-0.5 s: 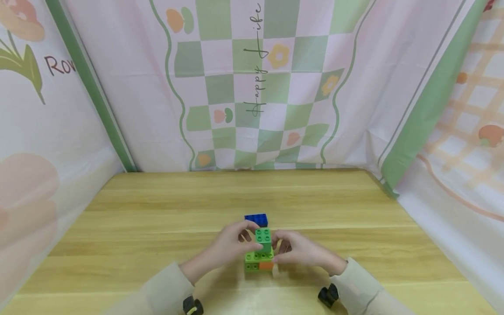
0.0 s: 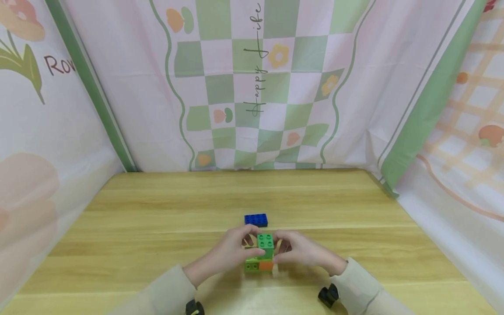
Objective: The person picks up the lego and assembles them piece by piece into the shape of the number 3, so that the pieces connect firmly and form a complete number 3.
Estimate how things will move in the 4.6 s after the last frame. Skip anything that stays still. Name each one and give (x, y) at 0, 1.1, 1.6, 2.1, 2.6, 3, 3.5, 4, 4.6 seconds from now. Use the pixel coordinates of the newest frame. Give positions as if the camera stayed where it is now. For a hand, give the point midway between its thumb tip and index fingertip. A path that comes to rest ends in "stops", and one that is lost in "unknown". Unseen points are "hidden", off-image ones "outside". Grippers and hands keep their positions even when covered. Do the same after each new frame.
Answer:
left hand: (275, 244) (277, 248) (276, 250) (277, 250) (276, 249) (276, 248) (270, 232) (259, 216) (256, 207)

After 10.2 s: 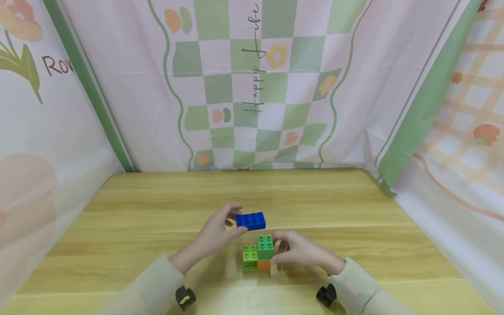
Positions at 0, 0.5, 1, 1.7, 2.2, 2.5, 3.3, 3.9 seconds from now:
blue rectangular lego brick: (250, 221) (254, 227) (255, 233) (258, 236) (259, 238) stops
left hand: (256, 217) (260, 223) (261, 229) (266, 239) (268, 242) stops

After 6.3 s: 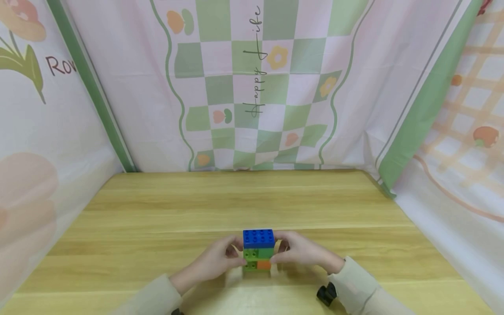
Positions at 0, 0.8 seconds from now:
green square lego brick: (266, 253) (263, 233)
blue rectangular lego brick: (258, 238) (256, 219)
left hand: (256, 256) (256, 240)

